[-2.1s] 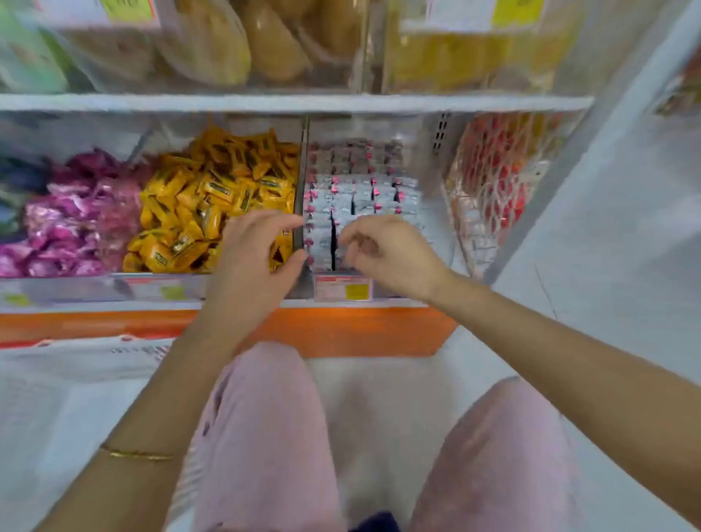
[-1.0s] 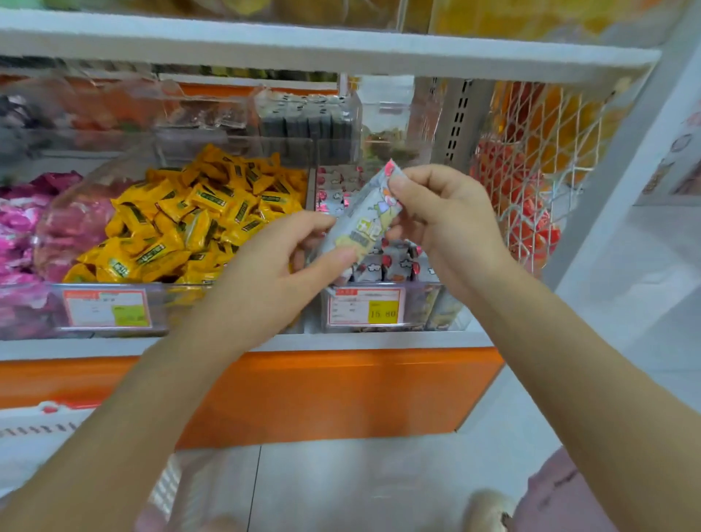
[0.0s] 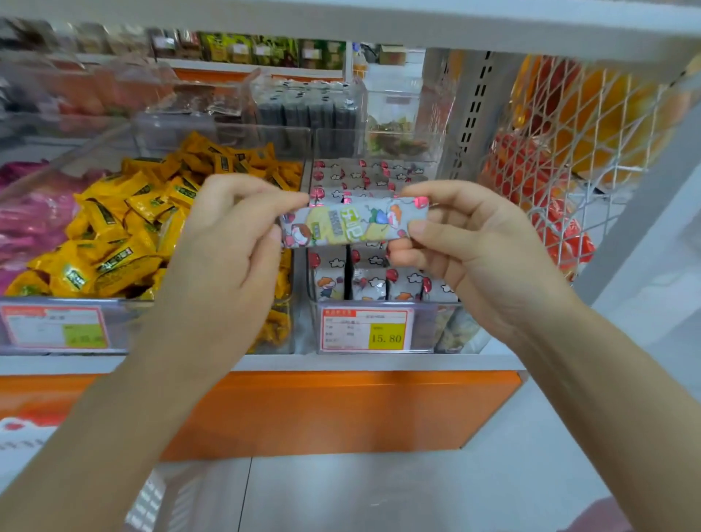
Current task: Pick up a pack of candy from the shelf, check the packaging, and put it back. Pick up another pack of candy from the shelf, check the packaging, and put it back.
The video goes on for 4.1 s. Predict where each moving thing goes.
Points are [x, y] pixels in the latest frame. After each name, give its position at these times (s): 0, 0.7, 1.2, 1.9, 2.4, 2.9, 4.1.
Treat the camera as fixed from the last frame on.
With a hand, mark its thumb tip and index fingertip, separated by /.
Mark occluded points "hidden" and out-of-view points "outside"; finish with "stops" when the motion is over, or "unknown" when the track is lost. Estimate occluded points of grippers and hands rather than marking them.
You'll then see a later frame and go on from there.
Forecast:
silver cartoon candy pack: [353, 223] [354, 217] [361, 223] [362, 246] [356, 251] [352, 215] [322, 294]
left hand: [272, 221]/[306, 192] [310, 206]/[323, 188] [304, 197]/[324, 218] [330, 221]/[332, 229] [320, 220]/[329, 242] [303, 203]/[327, 191] [286, 236]/[311, 207]
right hand: [408, 229]/[402, 195] [399, 216]/[388, 193] [409, 196]/[396, 188] [389, 213]/[398, 233] [389, 223]/[386, 239] [393, 225]/[391, 195] [322, 278]/[323, 293]

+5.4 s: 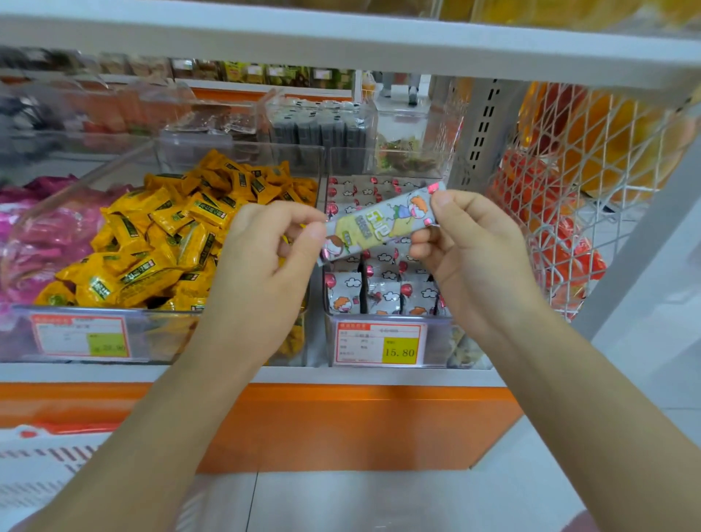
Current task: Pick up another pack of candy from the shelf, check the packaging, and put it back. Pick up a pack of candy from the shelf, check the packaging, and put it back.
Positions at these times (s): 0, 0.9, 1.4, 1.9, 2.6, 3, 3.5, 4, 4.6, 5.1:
silver cartoon candy pack: [380, 223] [362, 214] [377, 228] [361, 230] [371, 250] [364, 248] [369, 224] [408, 221] [362, 248] [345, 263]
left hand: [319, 223]/[332, 217] [287, 219]/[313, 215] [314, 242]/[332, 196] [314, 218]/[315, 186] [336, 234]/[332, 239] [312, 216]/[331, 222] [316, 214]/[332, 203] [344, 286]/[340, 267] [348, 301]/[346, 307] [334, 268]/[339, 251]
right hand: [432, 195]/[427, 205] [410, 230]/[405, 215] [434, 196]/[430, 220] [395, 228]/[393, 201] [400, 220]/[398, 227] [393, 225]/[397, 237] [407, 218]/[401, 204] [429, 204]/[438, 194] [339, 258]/[354, 230] [366, 241]/[338, 251]

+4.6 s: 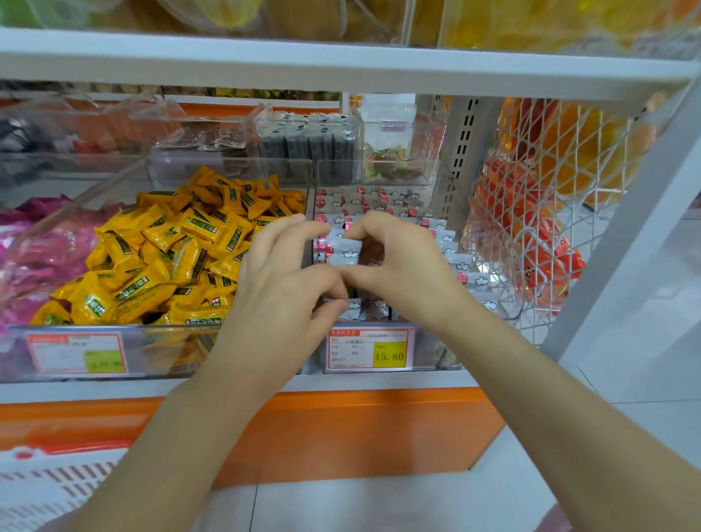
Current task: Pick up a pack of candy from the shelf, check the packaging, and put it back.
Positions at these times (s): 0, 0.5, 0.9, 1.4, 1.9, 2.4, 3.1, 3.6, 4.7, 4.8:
silver cartoon candy pack: [346, 259] [330, 277] stops
silver cartoon candy pack: hidden hidden [330, 263] [377, 211] [330, 217] [352, 213] [344, 235] [355, 251] [415, 219] [424, 215]
left hand: [338, 309]/[336, 314] [324, 277]/[328, 261] [311, 262]/[323, 235] [313, 237]/[310, 211] [263, 219]/[274, 228] [285, 235]/[293, 229] [306, 228]/[307, 197] [323, 236]/[311, 251] [363, 261]/[356, 229] [361, 264]/[354, 240]
right hand: [328, 267]/[342, 240] [354, 250]/[327, 261] [321, 244]/[327, 252] [431, 181]/[422, 187] [386, 236]/[384, 213] [409, 221]/[410, 210] [384, 221]/[378, 205] [380, 221]/[379, 231] [440, 194]/[427, 198] [450, 186]/[440, 197]

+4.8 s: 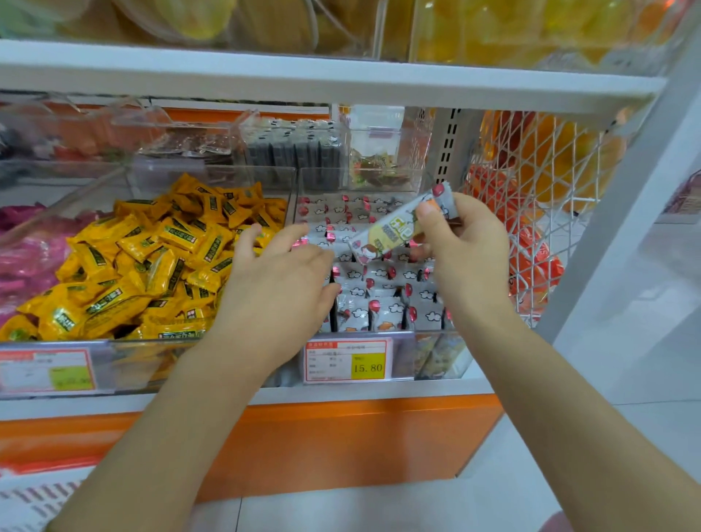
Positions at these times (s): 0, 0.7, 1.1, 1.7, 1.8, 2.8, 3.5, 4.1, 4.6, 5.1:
silver cartoon candy pack: [399, 226] [328, 241] [321, 259] [310, 274] stops
silver cartoon candy pack: hidden hidden hidden [302, 255] [303, 255] [331, 226] [332, 224] [334, 228] [333, 235] [328, 244]
left hand: [339, 274]/[333, 250] [330, 298]/[336, 297] [310, 285]/[327, 281] [285, 259]/[293, 215] [284, 258]/[292, 213] [269, 224]/[291, 242] [263, 220]/[276, 235] [267, 230]/[281, 244] [293, 247]/[284, 233] [300, 245]/[303, 207]
right hand: [426, 197]/[416, 207] [327, 220]/[328, 210] [306, 270]/[318, 247] [316, 237]/[305, 238] [303, 253]/[309, 251] [395, 220]/[388, 220] [395, 228]/[388, 213] [395, 223]/[389, 212] [395, 237]/[396, 237] [380, 229]/[374, 215]

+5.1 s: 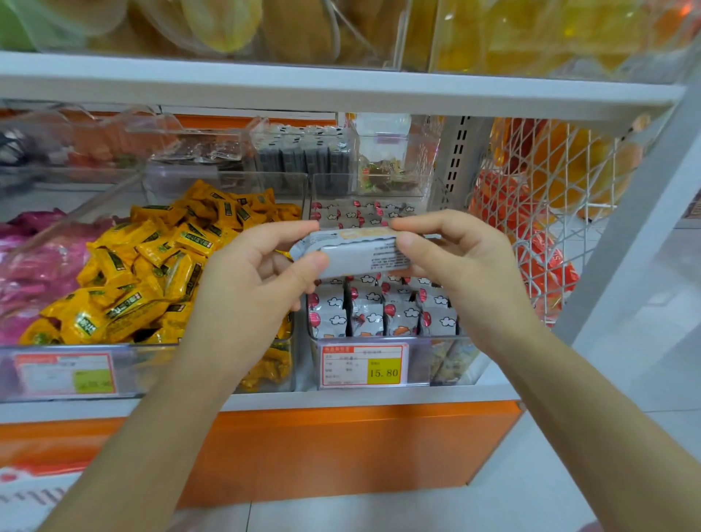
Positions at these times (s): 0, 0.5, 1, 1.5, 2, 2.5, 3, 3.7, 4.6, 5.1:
silver cartoon candy pack: [353, 251] [355, 271] [353, 275] [367, 228] [342, 228] [323, 265] stops
silver cartoon candy pack: hidden hidden hidden hidden hidden [315, 249] [319, 230] [349, 235] [358, 238] [348, 247]
left hand: [320, 251]/[323, 213] [316, 247]/[329, 257] [315, 237]/[302, 274] [290, 217]/[304, 218] [334, 286]/[326, 251] [330, 290]/[310, 237] [329, 279]/[312, 232] [290, 228]/[305, 254] [294, 240]/[312, 226] [308, 242]/[313, 207]
right hand: [398, 236]/[393, 222] [392, 244]/[394, 261] [384, 247]/[388, 269] [391, 230]/[401, 199] [329, 221]/[346, 205] [327, 260]/[332, 268] [318, 209]/[320, 213] [408, 220]/[404, 226] [423, 219]/[415, 232] [399, 243]/[389, 214]

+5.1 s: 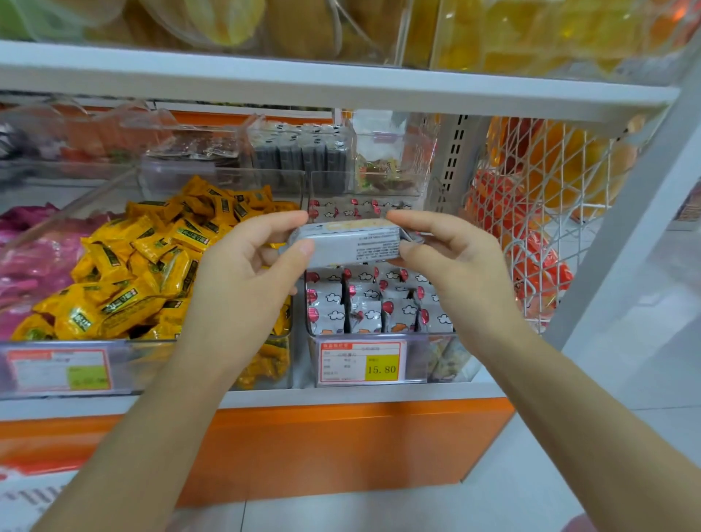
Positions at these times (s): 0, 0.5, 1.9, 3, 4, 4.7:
silver cartoon candy pack: [350, 242] [347, 258] [350, 224] [320, 245] hidden [322, 247]
silver cartoon candy pack: hidden hidden hidden [313, 229] [358, 219] [341, 220]
left hand: [307, 238]/[313, 203] [327, 261]/[335, 227] [318, 220]/[337, 215] [333, 272]/[303, 206] [301, 238]/[293, 212] [263, 205]/[286, 228]
right hand: [399, 240]/[389, 211] [392, 236]/[386, 244] [385, 225]/[390, 196] [327, 235]/[339, 254] [407, 191]/[403, 202] [397, 215]/[390, 219]

